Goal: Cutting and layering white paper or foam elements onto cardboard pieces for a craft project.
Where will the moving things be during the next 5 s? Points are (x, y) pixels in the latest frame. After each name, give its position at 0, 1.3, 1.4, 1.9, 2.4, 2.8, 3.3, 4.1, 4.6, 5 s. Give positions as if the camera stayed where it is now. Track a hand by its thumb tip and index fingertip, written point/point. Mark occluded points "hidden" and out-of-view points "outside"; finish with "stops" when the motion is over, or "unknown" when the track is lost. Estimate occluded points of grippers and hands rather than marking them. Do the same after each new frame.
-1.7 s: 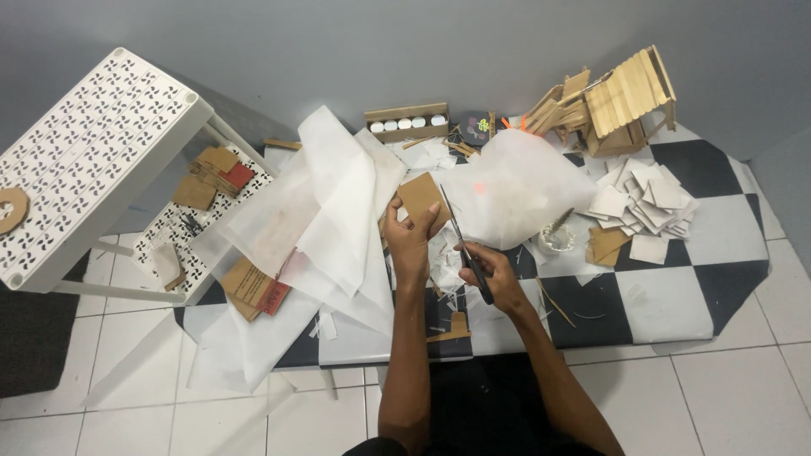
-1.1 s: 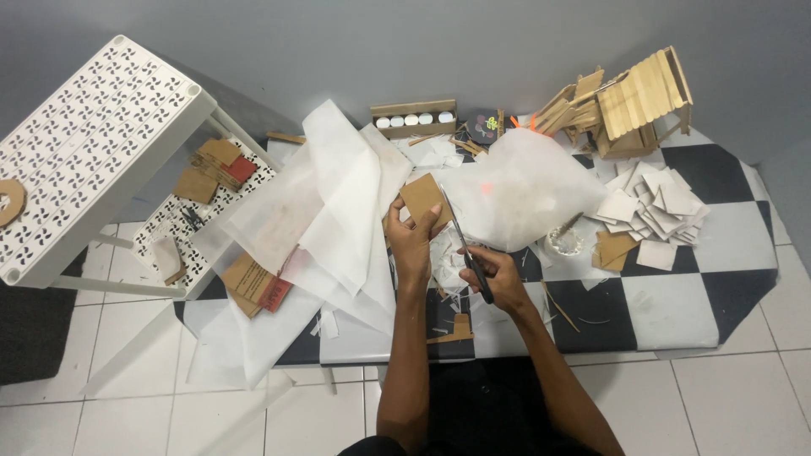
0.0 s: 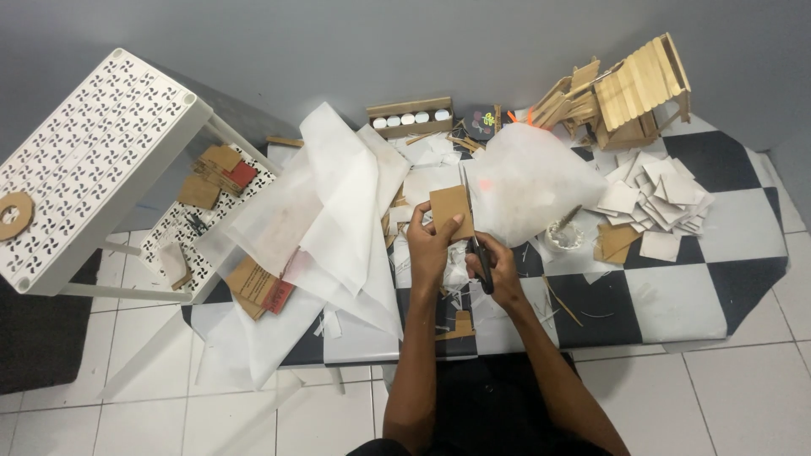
black-handled scissors: (476, 243) (481, 242) (475, 245) (468, 251) (467, 251) (466, 251) (468, 249) (479, 239) (465, 255) (464, 255)
cardboard rectangle with white paper backing: (451, 212) (429, 204) stops
left hand: (460, 216)/(439, 200) (432, 203)/(421, 198) (431, 202)/(421, 200) (430, 200)/(418, 206) (430, 200)/(417, 206) (429, 201)/(418, 206) (423, 202)/(417, 205) (428, 207)/(417, 200) (434, 205)/(421, 200) (435, 205)/(420, 201)
right hand: (462, 255)/(460, 237) (469, 252)/(464, 238) (463, 258)/(458, 242) (458, 266)/(451, 248) (458, 268)/(453, 251) (458, 267)/(453, 251) (456, 264)/(456, 248) (463, 252)/(468, 228) (456, 274)/(448, 247) (457, 272)/(451, 246)

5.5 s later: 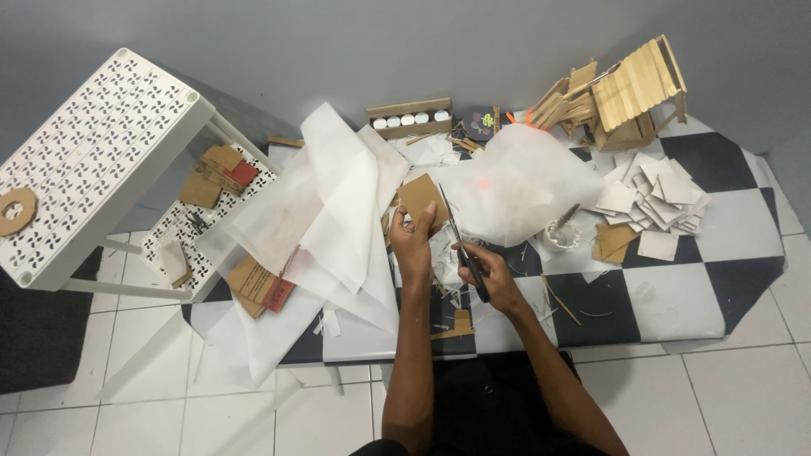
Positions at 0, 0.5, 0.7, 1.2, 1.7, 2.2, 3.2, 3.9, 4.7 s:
black-handled scissors: (463, 252) (465, 250) (466, 249) (472, 244) (472, 241) (485, 235) stops
cardboard rectangle with white paper backing: (424, 203) (425, 203) (432, 205) (445, 207) (444, 208) (436, 204) (447, 191) (436, 205) (443, 204)
left hand: (434, 201)/(419, 199) (433, 202)/(420, 200) (444, 207)/(431, 200) (454, 211)/(443, 201) (454, 213)/(441, 202) (431, 215)/(432, 201) (448, 212)/(434, 188) (437, 216)/(428, 207) (445, 217)/(436, 203)
right hand: (457, 270)/(452, 247) (458, 267)/(454, 247) (458, 264)/(452, 245) (460, 259)/(458, 238) (459, 261)/(462, 239) (487, 245)/(488, 226) (463, 217)/(456, 219) (477, 204)/(471, 190) (471, 207)/(471, 208)

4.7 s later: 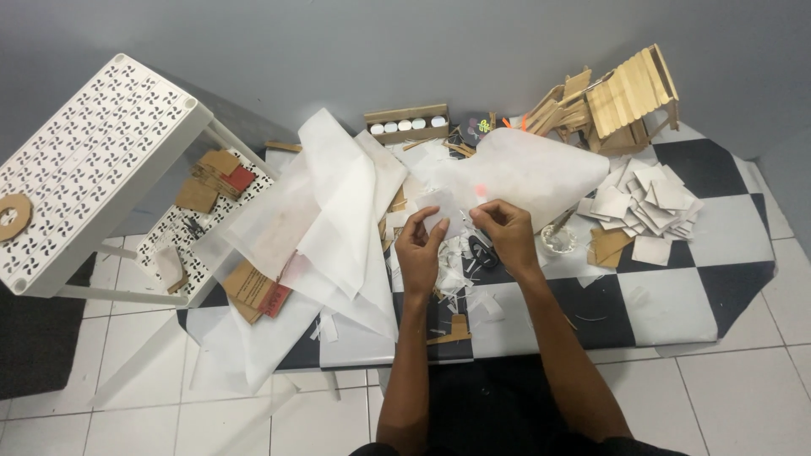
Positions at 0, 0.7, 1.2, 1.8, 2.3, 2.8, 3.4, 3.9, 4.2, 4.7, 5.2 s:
cardboard rectangle with white paper backing: (442, 210) (483, 220) (539, 194) (676, 194) stops
brown cardboard rectangle with printed edge: hidden hidden hidden hidden hidden hidden (539, 207) (539, 207) (539, 188) (509, 220) (509, 220)
translucent white paper sheet: (527, 179) (527, 179) (527, 179) (527, 179) (527, 179) (527, 179) (516, 176) (480, 161) (483, 165) (487, 157) (495, 139)
left hand: (444, 223)/(435, 209) (455, 217)/(458, 204) (528, 221)/(516, 198) (640, 259)/(651, 251) (574, 233)/(574, 205) (465, 229)/(493, 211) (504, 258)/(500, 226) (495, 253)/(482, 223) (486, 253)/(471, 223) (481, 254)/(464, 224) (477, 235)/(459, 217)
right hand: (469, 212)/(469, 213) (504, 221)/(491, 210) (565, 212)/(565, 195) (678, 211)/(694, 204) (600, 223)/(600, 202) (499, 210)/(511, 192) (493, 209)/(501, 196) (501, 211)/(496, 195) (500, 205)/(532, 172) (542, 168)/(571, 130) (535, 167)/(573, 144)

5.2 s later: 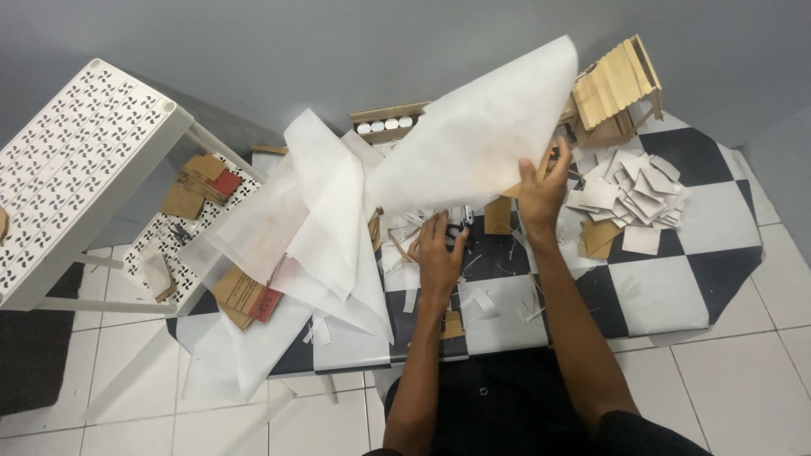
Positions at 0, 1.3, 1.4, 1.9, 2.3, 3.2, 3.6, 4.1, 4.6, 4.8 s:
brown cardboard rectangle with printed edge: (498, 215) (500, 214) (513, 212) (515, 183) (442, 192) (471, 222) (496, 233) (508, 256) (511, 251) (526, 239)
translucent white paper sheet: (479, 134) (460, 165) (465, 165) (467, 164) (478, 163) (489, 173) (493, 181) (487, 187) stops
left hand: (466, 232)/(447, 215) (407, 218)/(385, 209) (414, 224)/(378, 211) (430, 221)/(396, 199) (434, 206)/(438, 199) (417, 211)/(431, 204) (441, 224)/(446, 212) (411, 200)/(399, 182) (418, 197)/(404, 185) (422, 192)/(398, 161)
right hand: (520, 162)/(557, 137) (501, 223)/(500, 212) (515, 224)/(511, 214) (523, 195)/(520, 186) (436, 230)/(437, 202) (475, 215)/(473, 198) (493, 228)/(489, 199) (506, 247)/(501, 218) (506, 239)/(510, 215) (534, 232)/(546, 218)

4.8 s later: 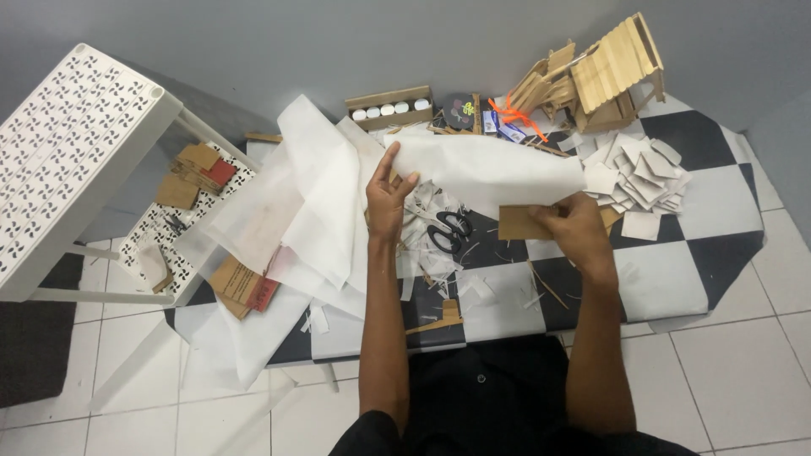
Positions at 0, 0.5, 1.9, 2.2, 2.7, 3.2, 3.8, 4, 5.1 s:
brown cardboard rectangle with printed edge: (525, 223) (501, 234) (441, 162) (444, 179) (450, 187) (449, 190) (452, 184) (450, 182) (429, 163)
translucent white paper sheet: (488, 171) (488, 171) (518, 182) (508, 183) (508, 185) (512, 189) (515, 187) (511, 184) (504, 167)
left hand: (419, 176)/(394, 145) (436, 199)/(418, 175) (440, 159)/(429, 140) (443, 172)/(439, 154) (450, 182)/(446, 161) (451, 184)/(446, 160) (454, 183)/(428, 151) (451, 179)/(414, 147) (430, 168)/(414, 134)
right hand: (533, 216)/(545, 201) (508, 226)/(511, 208) (453, 173)/(464, 153) (457, 185)/(465, 180) (467, 189)/(467, 192) (471, 192)/(468, 192) (472, 188)/(468, 195) (469, 188)/(466, 194) (453, 174)/(450, 179)

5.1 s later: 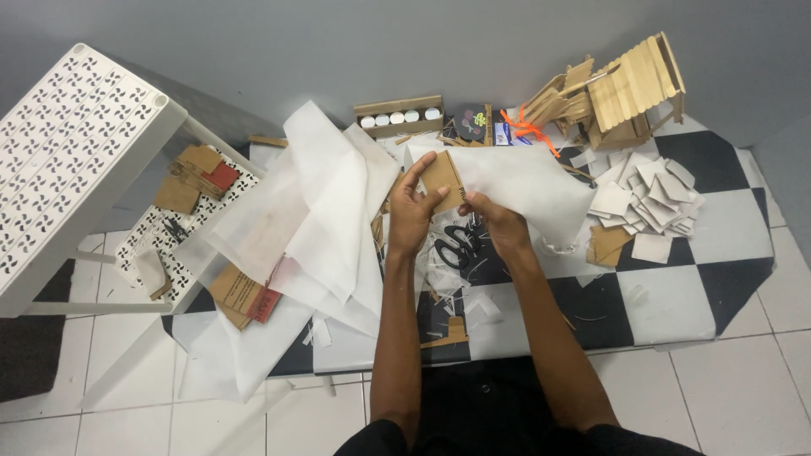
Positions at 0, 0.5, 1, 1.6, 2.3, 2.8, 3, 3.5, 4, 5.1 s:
black-handled scissors: (452, 244) (452, 244) (447, 245) (468, 252) (473, 240) (468, 236) (467, 235) (466, 235) (465, 239) (469, 222)
brown cardboard rectangle with printed edge: (441, 181) (438, 181) (434, 182) (421, 165) (423, 184) (423, 186) (424, 186) (424, 186) (427, 187) (439, 195)
translucent white paper sheet: (518, 189) (515, 188) (506, 186) (489, 177) (493, 193) (497, 192) (497, 191) (501, 192) stops
left hand: (442, 188)/(427, 152) (444, 198)/(427, 154) (441, 195)/(423, 150) (425, 180)/(406, 138) (427, 202)/(410, 159) (426, 205)/(409, 166) (427, 206)/(411, 167) (429, 203)/(412, 161) (430, 205)/(412, 163) (445, 211)/(429, 166)
right hand: (465, 194)/(461, 197) (461, 193)/(459, 201) (451, 258)/(454, 235) (474, 288)/(465, 253) (471, 264)/(466, 235) (464, 258)/(464, 229) (462, 258)/(462, 229) (462, 256)/(459, 231) (457, 259)/(460, 234) (461, 241)/(461, 219)

